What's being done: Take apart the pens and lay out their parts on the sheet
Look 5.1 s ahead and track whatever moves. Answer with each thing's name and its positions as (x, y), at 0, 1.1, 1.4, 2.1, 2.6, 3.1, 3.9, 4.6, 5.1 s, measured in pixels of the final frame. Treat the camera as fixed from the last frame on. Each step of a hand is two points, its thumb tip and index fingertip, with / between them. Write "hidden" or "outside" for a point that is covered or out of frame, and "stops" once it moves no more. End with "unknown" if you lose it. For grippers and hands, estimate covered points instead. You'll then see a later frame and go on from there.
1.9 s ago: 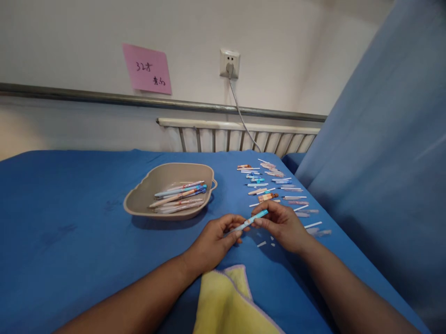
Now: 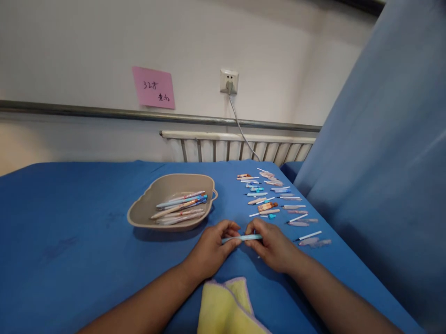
light blue pen barrel with teal end: (251, 238) (252, 241) (251, 241) (241, 231) (240, 227) (242, 231) (245, 237) (252, 224) (243, 216)
pale blue pen front section with refill: (231, 239) (231, 243) (231, 243) (223, 228) (225, 223) (223, 227) (227, 234) (235, 233) (233, 229)
left hand: (240, 241)/(241, 232) (241, 243)/(243, 232) (241, 244)/(242, 232) (233, 223)/(233, 229) (238, 226)/(236, 224) (240, 226)/(235, 235) (240, 235)/(239, 235) (244, 234)/(244, 238) (242, 230)/(241, 229)
right hand: (248, 242)/(247, 239) (247, 245)/(250, 248) (248, 246)/(247, 242) (252, 232)/(255, 241) (252, 229)/(252, 241) (249, 233)/(249, 239) (251, 236)/(255, 244) (276, 222)/(277, 225) (278, 241)/(277, 241)

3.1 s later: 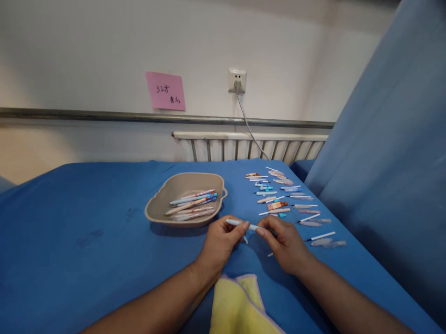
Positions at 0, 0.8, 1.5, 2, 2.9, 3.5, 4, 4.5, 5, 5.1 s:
light blue pen barrel with teal end: (252, 227) (255, 233) (264, 221) (255, 213) (254, 224) (261, 224) (261, 225) (260, 222) (263, 227) (263, 227)
pale blue pen front section with refill: (233, 223) (238, 230) (246, 229) (244, 225) (243, 229) (243, 229) (244, 231) (246, 230) (247, 234) (248, 233)
small brown pen top: hidden hidden (286, 233) (286, 233) (281, 232) (275, 219) (273, 222) (272, 215) (274, 222) (274, 221)
left hand: (250, 223)/(246, 231) (251, 231)/(249, 232) (255, 230)/(254, 235) (252, 227)/(251, 226) (253, 233)/(250, 228) (252, 232)/(253, 231) (252, 233)/(256, 232) (253, 233)/(255, 233) (255, 235)/(257, 237) (255, 235)/(257, 237)
right hand: (259, 229)/(260, 235) (262, 233)/(265, 240) (286, 220)/(288, 224) (289, 239)/(288, 239) (288, 234)/(286, 231) (278, 217)/(273, 218) (272, 221)/(273, 225) (278, 211)/(272, 212) (273, 215)/(277, 226) (274, 214)/(278, 228)

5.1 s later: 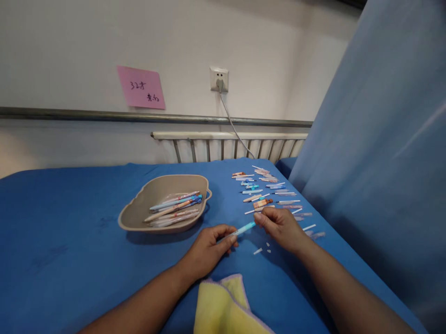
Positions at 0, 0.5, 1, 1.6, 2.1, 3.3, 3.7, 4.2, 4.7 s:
light blue pen barrel with teal end: (246, 228) (244, 227) (202, 189) (181, 202) (183, 197) stops
pale blue pen front section with refill: (231, 237) (229, 237) (192, 205) (175, 206) (163, 206) stops
small brown pen top: (258, 222) (256, 218) (212, 177) (194, 196) (195, 192) stops
cream pen barrel: (265, 207) (265, 207) (265, 207) (265, 207) (265, 207) (262, 211) (257, 217) (264, 206) (275, 195)
white ink refill: (251, 212) (251, 212) (251, 212) (251, 212) (251, 212) (251, 212) (251, 212) (251, 212) (260, 214)
left hand: (238, 237)/(242, 238) (238, 236)/(241, 238) (200, 204)/(202, 208) (172, 207)/(171, 209) (218, 212)/(218, 208) (243, 225)/(243, 228) (243, 224)/(243, 227) (241, 220)/(243, 217) (250, 216)/(252, 214)
right hand: (257, 214)/(262, 228) (257, 215)/(258, 225) (263, 210)/(255, 215) (266, 205)/(261, 213) (277, 200)/(274, 202) (270, 217)/(266, 210) (270, 219)/(261, 216) (271, 210)/(269, 210) (272, 199)/(272, 199)

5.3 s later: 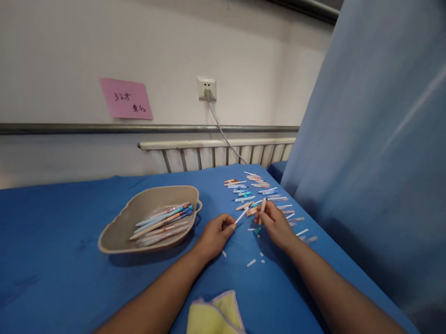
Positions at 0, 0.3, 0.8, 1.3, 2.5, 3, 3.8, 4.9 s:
white ink refill: (240, 217) (244, 220) (245, 226) (226, 210) (244, 224) (246, 227) stops
left hand: (237, 226)/(236, 229) (238, 229)/(239, 232) (244, 230)/(246, 233) (228, 215)/(229, 212) (246, 227)/(248, 232) (249, 230)/(250, 236) (247, 230)/(250, 234) (250, 233)/(250, 236)
right hand: (260, 212)/(258, 211) (262, 207)/(262, 212) (253, 215)/(251, 219) (259, 220)/(258, 223) (258, 208)/(258, 215) (258, 210)/(259, 215) (255, 212)/(255, 215) (250, 218)/(249, 220)

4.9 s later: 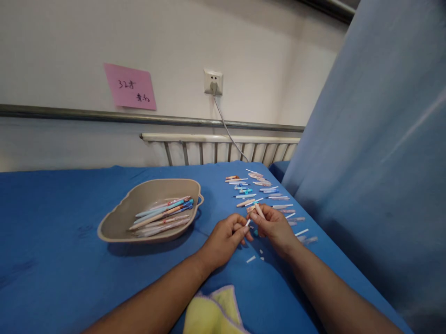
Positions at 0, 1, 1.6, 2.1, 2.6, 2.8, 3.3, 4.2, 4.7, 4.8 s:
cream pen barrel: (260, 212) (271, 210) (266, 208) (266, 207) (262, 211) (260, 214) (254, 220) (242, 215) (247, 228) (246, 229)
white ink refill: (247, 225) (244, 230) (248, 228) (248, 228) (248, 228) (245, 233) (244, 246) (227, 216) (238, 218) (240, 218)
left hand: (251, 229)/(250, 232) (252, 228)/(249, 230) (254, 232)/(253, 233) (253, 232)/(253, 232) (254, 234)/(253, 232) (254, 235)/(253, 230) (258, 235)/(253, 232) (244, 217)/(242, 216) (253, 233)/(254, 234) (254, 233)/(254, 237)
right hand: (252, 214)/(250, 216) (271, 198)/(262, 205) (273, 199)/(264, 201) (273, 199)/(265, 201) (266, 202)/(260, 207) (264, 205)/(258, 208) (254, 215)/(252, 221) (257, 210)/(258, 216) (252, 217)/(259, 227) (250, 219)/(259, 229)

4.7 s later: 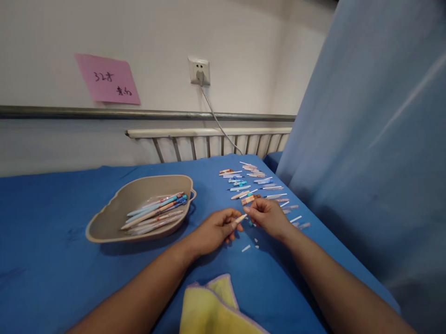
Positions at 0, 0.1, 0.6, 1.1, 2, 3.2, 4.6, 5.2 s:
cream pen barrel: (239, 220) (238, 222) (236, 216) (236, 220) (227, 207) (232, 214) stops
white ink refill: (229, 211) (232, 211) (244, 212) (244, 215) (233, 200) (239, 208) stops
tiny white pen part: (256, 240) (256, 240) (256, 240) (256, 240) (256, 240) (256, 240) (251, 241) (251, 206)
left hand: (245, 224)/(246, 225) (246, 224)/(246, 228) (243, 218)/(244, 221) (242, 219)/(243, 223) (231, 205)/(233, 208) (237, 213)/(237, 216) stops
right hand: (243, 209)/(252, 218) (242, 211)/(251, 220) (242, 215)/(245, 213) (244, 219)/(246, 218) (253, 253)/(249, 248) (257, 231)/(255, 229) (255, 244)/(253, 242) (249, 209)/(252, 211)

